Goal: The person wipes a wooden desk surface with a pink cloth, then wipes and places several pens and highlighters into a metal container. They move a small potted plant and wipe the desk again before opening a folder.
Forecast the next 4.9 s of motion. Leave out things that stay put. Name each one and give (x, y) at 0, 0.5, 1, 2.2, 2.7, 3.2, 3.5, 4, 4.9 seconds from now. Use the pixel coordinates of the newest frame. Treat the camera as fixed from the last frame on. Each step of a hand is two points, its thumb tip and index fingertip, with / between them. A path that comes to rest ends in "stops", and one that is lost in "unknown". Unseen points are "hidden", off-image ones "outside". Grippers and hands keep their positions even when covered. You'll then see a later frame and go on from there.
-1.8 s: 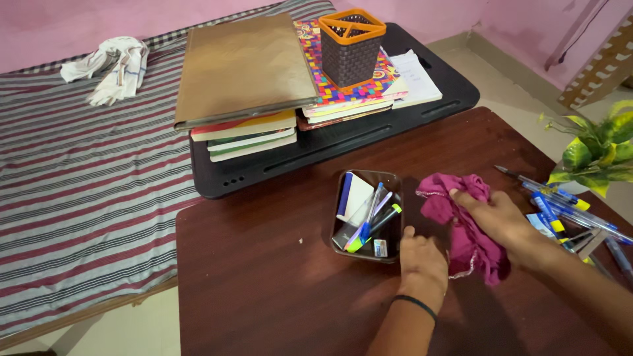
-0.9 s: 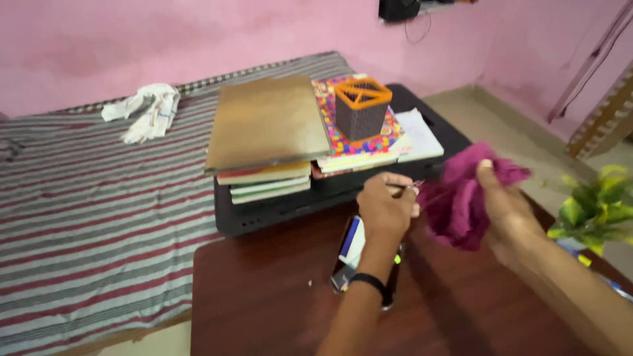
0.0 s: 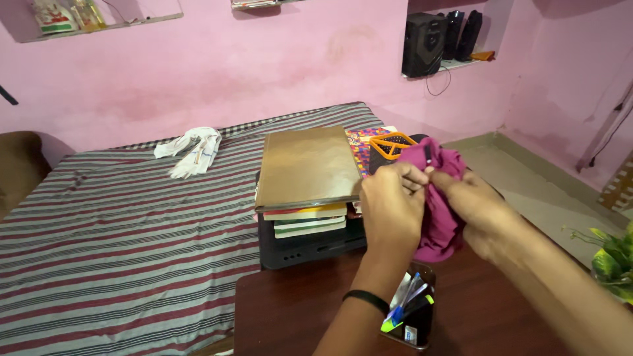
pink cloth: (437, 198) (433, 250) (525, 310) outside (567, 296) (478, 216) (462, 213) (464, 221) (435, 266)
slim dark pen: (428, 163) (394, 207) hidden hidden hidden hidden hidden hidden hidden
light blue pen: hidden hidden hidden outside (521, 311) (523, 220) (502, 238) (465, 268) (401, 227)
left hand: (428, 185)/(424, 183) (408, 199)/(411, 209) (400, 283)/(391, 272) outside (510, 316)/(510, 315) (506, 257)/(507, 257) (472, 258)/(459, 253) (474, 278)/(478, 282) (392, 214)/(397, 218)
right hand: (432, 171)/(421, 178) (429, 235)/(439, 221) (495, 273)/(511, 268) outside (569, 272)/(584, 278) (521, 193)/(510, 197) (507, 175)/(457, 194) (484, 193)/(473, 193) (413, 234)/(435, 240)

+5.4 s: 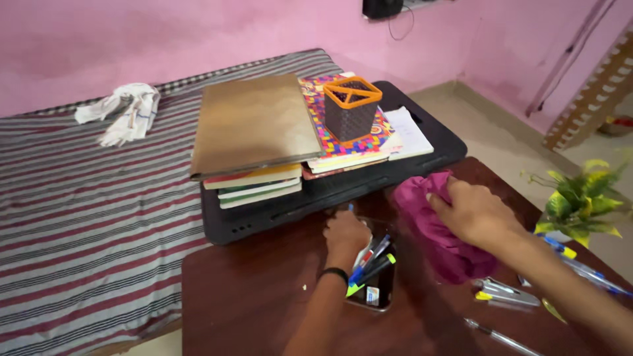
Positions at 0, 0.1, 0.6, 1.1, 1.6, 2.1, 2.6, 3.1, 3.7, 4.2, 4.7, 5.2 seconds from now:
pink cloth: (440, 227) (451, 236) (519, 264) (483, 230) (425, 198) (410, 209) (461, 200) (465, 236) (418, 288) (426, 298) (425, 245) (471, 299)
light blue pen: (350, 210) (330, 255) (274, 251) (274, 251) (274, 251) (274, 251) (274, 251) (274, 251) (274, 251) (271, 240) (405, 231) (378, 222)
clear pen with dark tip: (502, 337) (502, 337) (517, 339) (471, 285) (383, 179) (410, 198) (345, 241) (360, 244) stops
left hand: (366, 218)/(348, 214) (371, 226)/(356, 214) (469, 318)/(466, 310) (430, 237)/(426, 250) (365, 202)/(369, 200) (394, 237)/(402, 237) (338, 257)/(339, 267) (298, 252)/(284, 229) (260, 253)/(233, 239) (277, 260)/(265, 247) (402, 260)/(397, 254) (366, 245)/(358, 244)
right hand: (431, 199)/(452, 199) (443, 204)/(466, 205) (515, 234)/(540, 235) (499, 201)/(502, 192) (466, 161)/(437, 171) (442, 155)/(436, 169) (517, 135)/(523, 146) (465, 159)/(464, 178) (418, 318)/(427, 286) (428, 318)/(438, 285) (425, 216)/(419, 223) (473, 254)/(489, 234)

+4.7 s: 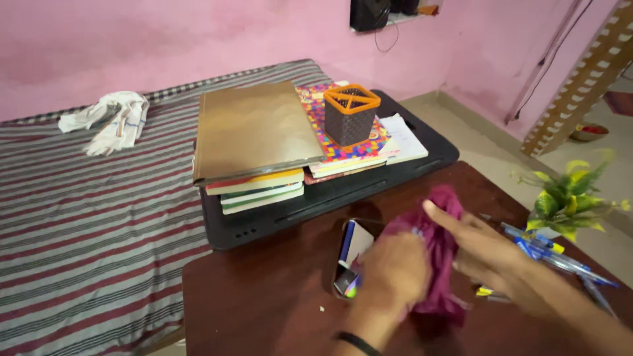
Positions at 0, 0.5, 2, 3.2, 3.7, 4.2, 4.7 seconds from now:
pink cloth: (435, 247) (479, 300) (531, 297) (492, 192) (441, 208) (435, 269) (512, 329)
light blue pen: (416, 233) (390, 226) (390, 261) (390, 261) hidden hidden hidden
clear lead cases with yellow caps: (492, 294) hidden hidden (507, 186) (374, 141) (368, 208) (389, 256)
left hand: (414, 263)/(409, 257) (377, 250)/(369, 249) (508, 284)/(520, 255) (489, 207)/(478, 215) (364, 156)/(385, 160) (363, 213)/(354, 224) (430, 254)/(430, 230)
right hand: (434, 219)/(427, 227) (479, 256)/(492, 236) (521, 282)/(510, 251) (492, 189)/(489, 176) (448, 161)/(437, 157) (447, 227)/(446, 226) (507, 313)/(514, 314)

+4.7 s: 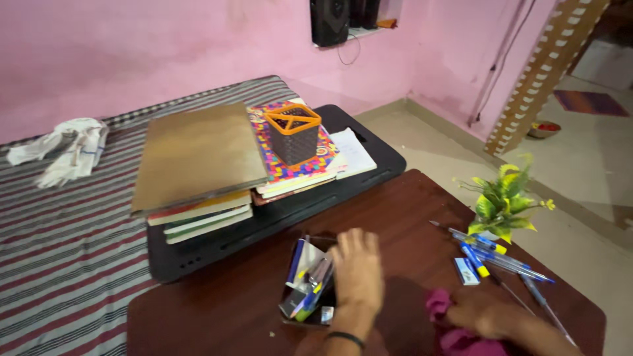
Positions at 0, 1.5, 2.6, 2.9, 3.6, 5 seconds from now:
pink cloth: (457, 328) (420, 207) (365, 209) (350, 219) (441, 288) (531, 320)
clear pen with yellow-green grip: hidden (426, 200) (314, 118) (278, 134) (319, 257) (334, 281)
blue and yellow glue pen: (474, 259) hidden hidden hidden hidden (453, 268)
left hand: (369, 261)/(369, 237) (425, 223)/(411, 231) (330, 164)/(325, 143) (303, 144)/(324, 146) (330, 265)/(334, 266) (452, 283)/(449, 275)
right hand: (451, 313)/(460, 313) (423, 159)/(417, 165) (346, 160)/(346, 156) (316, 168)/(319, 166) (412, 254)/(431, 257) (496, 288)/(499, 281)

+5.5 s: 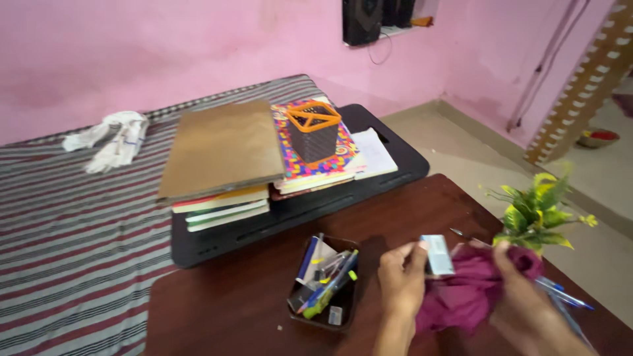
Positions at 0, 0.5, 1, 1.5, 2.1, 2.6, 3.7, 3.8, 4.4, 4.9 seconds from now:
pink cloth: (470, 289) (397, 260) (371, 242) (356, 230) (408, 289) (444, 332) (416, 178) (424, 170) (350, 250) (435, 311)
small blue and white box: (436, 255) (380, 236) (339, 197) (329, 189) (349, 265) hidden hidden hidden hidden (337, 304)
blue and yellow glue pen: (423, 299) (356, 324) (356, 324) (356, 324) (356, 324) (356, 324) hidden hidden (310, 165) (316, 247)
left hand: (425, 243)/(427, 244) (366, 242)/(375, 210) (342, 221)/(326, 189) (348, 220)/(335, 183) (352, 289)/(342, 248) (359, 283)/(366, 273) (398, 215)/(410, 209) (381, 216)/(395, 194) (324, 197)/(327, 157) (329, 284)/(342, 280)
right hand: (495, 245)/(463, 250) (391, 231)/(384, 217) (427, 164)/(370, 188) (360, 187)/(358, 186) (392, 270)/(384, 237) (420, 303)/(437, 285) (435, 172)/(425, 186) (418, 162)/(406, 171) (329, 180)/(348, 196) (406, 282)/(446, 280)

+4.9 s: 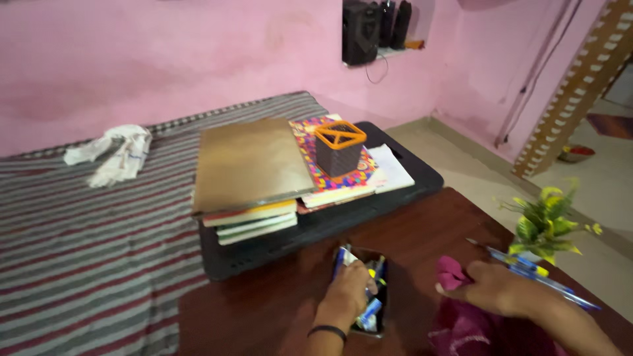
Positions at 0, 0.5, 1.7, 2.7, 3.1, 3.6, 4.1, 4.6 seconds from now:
pink cloth: (470, 316) (521, 341) outside (444, 218) (419, 197) (426, 240) (471, 305) (497, 339)
blue and yellow glue pen: (348, 259) (368, 285) (368, 285) (368, 285) (368, 285) (368, 285) (368, 285) hidden
grey-blue pen with blue cap: hidden hidden hidden (533, 236) (457, 131) (372, 120) (364, 247) hidden
thin clear pen: hidden hidden (416, 297) (424, 314) (429, 326) stops
left hand: (360, 295)/(373, 290) (470, 292)/(479, 272) (457, 305)/(459, 305) (503, 262)/(487, 249) (426, 192)/(419, 180) (386, 181)/(394, 154) (358, 263)/(348, 251) (391, 281)/(393, 266)
right hand: (442, 289)/(475, 287) (512, 292)/(520, 298) (486, 341)/(494, 321) (492, 174)/(476, 171) (419, 154)/(415, 162) (401, 183)/(409, 183) (446, 265)/(454, 260) (481, 297)/(486, 290)

